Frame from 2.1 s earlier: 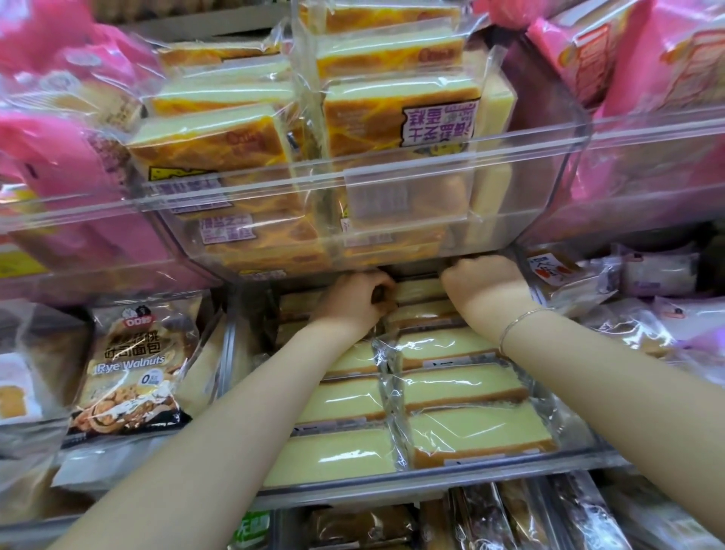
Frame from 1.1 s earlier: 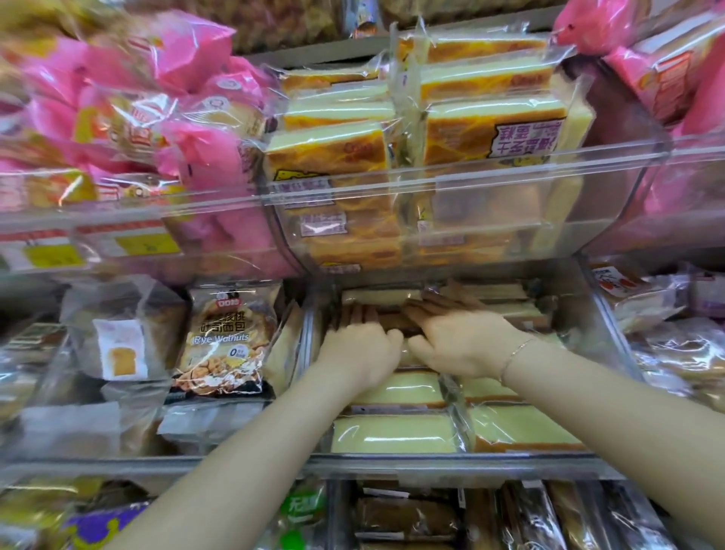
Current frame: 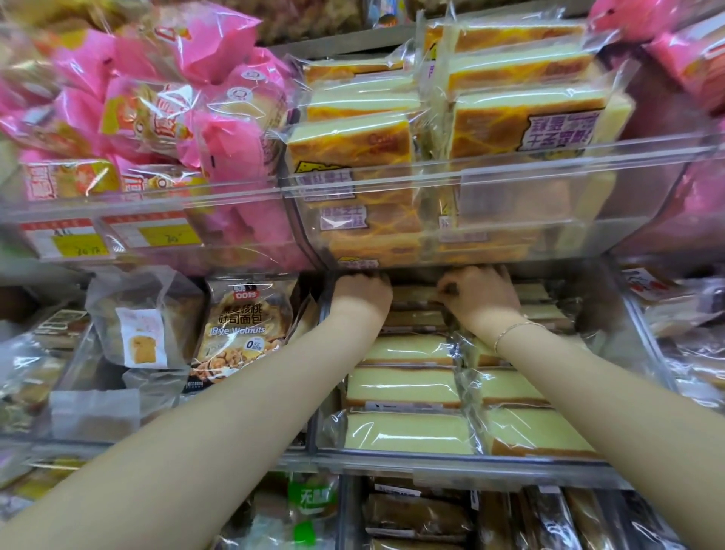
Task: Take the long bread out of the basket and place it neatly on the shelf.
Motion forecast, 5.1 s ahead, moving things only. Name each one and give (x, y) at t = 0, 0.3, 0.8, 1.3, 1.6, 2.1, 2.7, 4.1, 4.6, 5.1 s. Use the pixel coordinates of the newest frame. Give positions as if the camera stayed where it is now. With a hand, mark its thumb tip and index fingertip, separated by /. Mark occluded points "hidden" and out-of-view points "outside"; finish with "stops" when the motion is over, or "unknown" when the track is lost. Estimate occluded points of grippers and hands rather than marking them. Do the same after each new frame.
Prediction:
long wrapped yellow cake: (408, 433) (408, 433) (408, 433) (408, 433) (408, 433) (408, 433) (408, 433) (410, 435) (435, 442) (470, 452)
long wrapped yellow cake: (403, 388) (403, 388) (403, 388) (403, 388) (403, 388) (406, 388) (401, 388) (403, 404) stops
long wrapped yellow cake: (539, 432) (539, 432) (539, 432) (539, 432) (539, 432) (539, 432) (539, 432) (539, 432) (555, 428) (562, 431)
left hand: (369, 283)/(375, 264) (366, 281)/(368, 257) (354, 312)/(357, 304) (347, 328)/(356, 332) (347, 320)/(355, 320) (370, 390)/(353, 377) (359, 365)/(350, 371) (370, 419)/(356, 404) (530, 436)/(509, 404) (517, 407)/(507, 407)
right hand: (441, 284)/(435, 287) (435, 287)/(431, 287) (440, 303)/(432, 309) (433, 345)/(423, 327) (435, 325)/(430, 330) (438, 405)/(428, 368) (427, 372)/(427, 371) (476, 404)/(468, 391) (593, 440)/(553, 395) (604, 409)/(553, 387)

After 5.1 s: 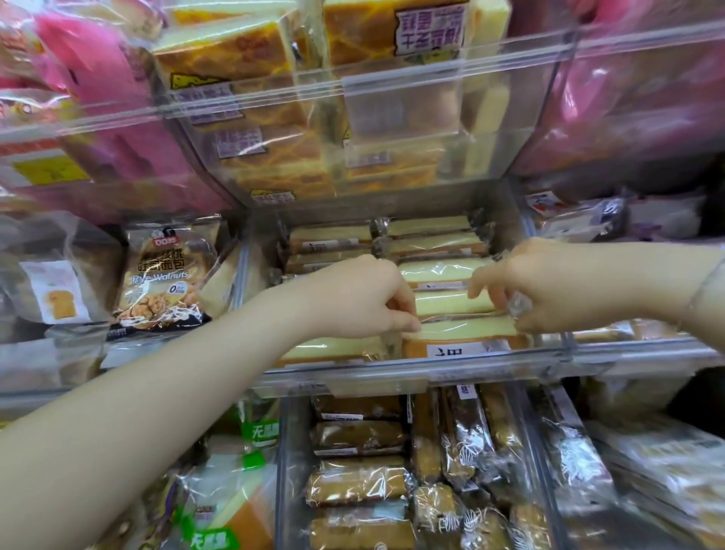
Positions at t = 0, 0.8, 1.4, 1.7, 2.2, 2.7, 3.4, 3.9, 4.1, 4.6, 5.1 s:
long wrapped yellow cake: (464, 338) (461, 337) (482, 335) (483, 336) (464, 341) stops
long wrapped yellow cake: (453, 302) (450, 303) (468, 297) (470, 300) (451, 300) (451, 300) (451, 300) (468, 297) (467, 300) (446, 306) (450, 306)
left hand: (423, 319)/(418, 322) (410, 265)/(398, 275) (467, 342)/(474, 315) (471, 341)/(477, 320) (436, 294)/(432, 292) (420, 280)/(421, 265) (414, 255)/(411, 256) (444, 299)/(455, 280) (447, 295)/(460, 282) (442, 297)/(429, 277) (422, 282)/(426, 259)
right hand: (499, 315)/(458, 301) (490, 277)/(497, 284) (479, 272)/(462, 274) (478, 273)/(435, 266) (476, 317)/(461, 300) (482, 275)/(468, 263) (476, 244)/(469, 248) (473, 244)/(462, 249) (471, 243)/(461, 247) (456, 298)/(454, 296) (461, 271)/(448, 272)

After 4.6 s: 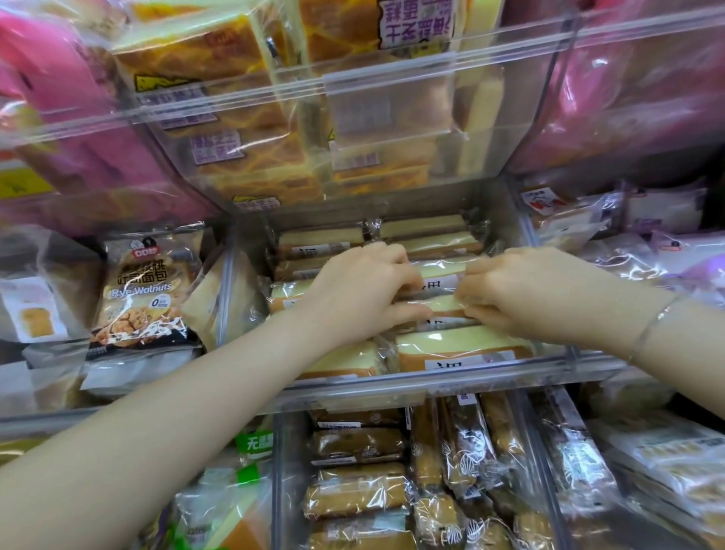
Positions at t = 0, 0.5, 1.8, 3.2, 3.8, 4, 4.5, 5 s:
long wrapped yellow cake: (433, 245) (433, 245) (411, 247) (419, 251) stops
left hand: (438, 304)/(424, 282) (416, 289)/(420, 263) (378, 243)/(390, 229) (385, 233)/(391, 221) (379, 217)/(384, 223) (378, 215)/(382, 224) (385, 228)/(390, 219) (396, 237)/(404, 232)
right hand: (452, 305)/(450, 302) (457, 275)/(443, 276) (453, 242)/(431, 228) (467, 222)/(455, 219) (447, 215)/(434, 198) (440, 216)/(433, 193) (457, 241)/(433, 229) (459, 235)/(443, 228)

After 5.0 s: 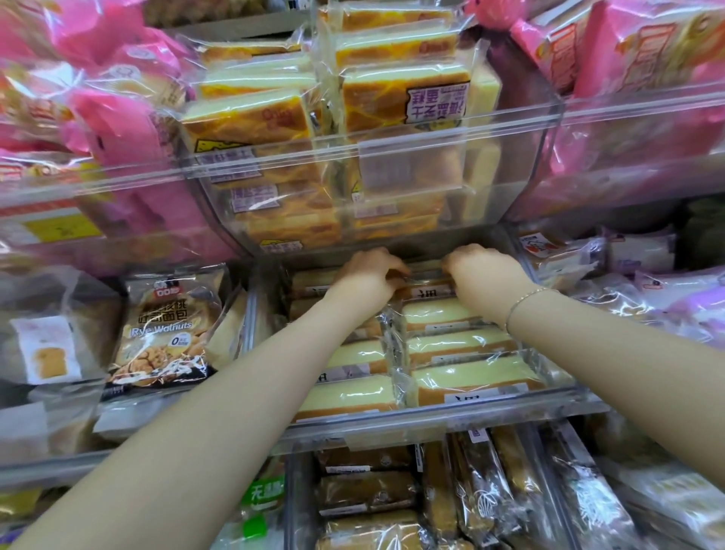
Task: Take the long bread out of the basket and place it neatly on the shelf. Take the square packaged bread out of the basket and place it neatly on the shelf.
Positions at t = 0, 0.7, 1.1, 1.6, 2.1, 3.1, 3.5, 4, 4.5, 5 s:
left hand: (405, 277)/(412, 272) (426, 313)/(428, 298) (441, 344)/(447, 321) (444, 348)/(453, 330) outside outside outside outside outside outside
right hand: (463, 275)/(448, 269) (480, 303)/(459, 297) (487, 328)/(464, 311) (490, 332)/(470, 311) unknown

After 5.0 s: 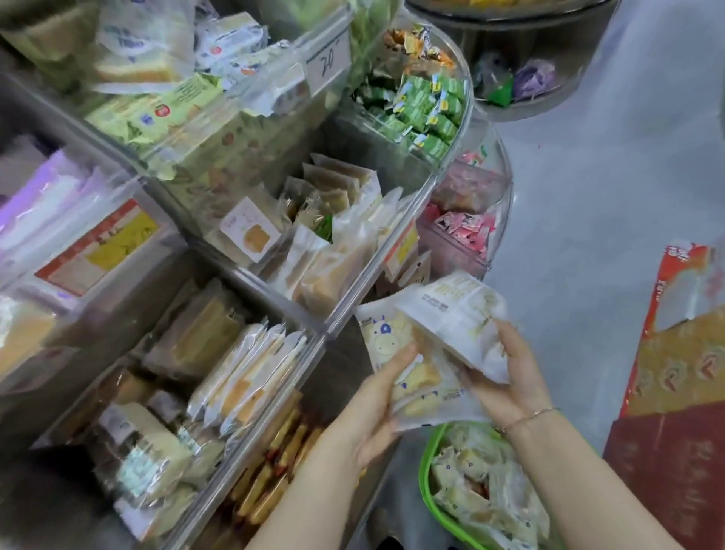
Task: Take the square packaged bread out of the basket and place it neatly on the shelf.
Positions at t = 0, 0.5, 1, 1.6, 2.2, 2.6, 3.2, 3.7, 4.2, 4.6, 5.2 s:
square toast packet: (413, 374) (390, 314) (395, 340) stops
square toast packet: (387, 338) (405, 345) (370, 330) stops
square toast packet: (476, 323) (513, 262) (432, 281) (419, 304) (452, 288) (435, 293) (446, 293) (453, 281) (437, 290) (442, 292) (445, 295)
square toast packet: (447, 318) (459, 282) (387, 291) (389, 287) (404, 306) (408, 314) (424, 276) (441, 264) (426, 276) stops
left hand: (423, 352)/(433, 355) (401, 329)/(347, 306) (408, 309)/(394, 302) (396, 297)/(408, 293) (393, 293)/(397, 297) (397, 294)/(413, 295) (438, 297)/(433, 274) (452, 293)/(441, 258) (426, 302)/(425, 265) (414, 302)/(405, 284) (422, 289)/(428, 301)
right hand: (481, 320)/(467, 315) (481, 270)/(496, 262) (416, 295)/(424, 280) (429, 312)/(418, 301) (444, 288)/(452, 278) (434, 290)/(418, 285) (430, 319)/(429, 308) (446, 289)/(458, 277) (442, 276)/(431, 285) (457, 276)/(440, 267) (461, 275)/(460, 274)

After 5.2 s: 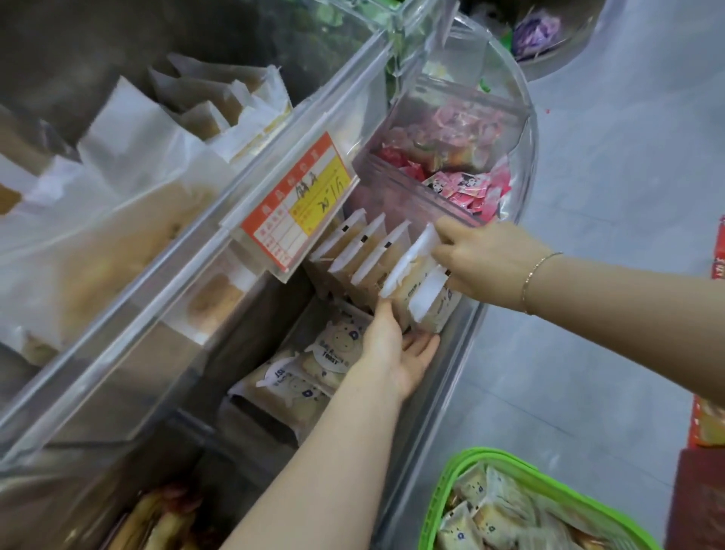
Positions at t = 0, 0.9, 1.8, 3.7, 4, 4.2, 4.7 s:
square toast packet: (340, 344) (368, 348) hidden (449, 308) (441, 317) (444, 309) (453, 299)
left hand: (397, 289)/(410, 307) (385, 380)/(335, 341) (430, 339)/(403, 324) unknown
right hand: (461, 261)/(459, 259) (383, 295)/(386, 269) unknown

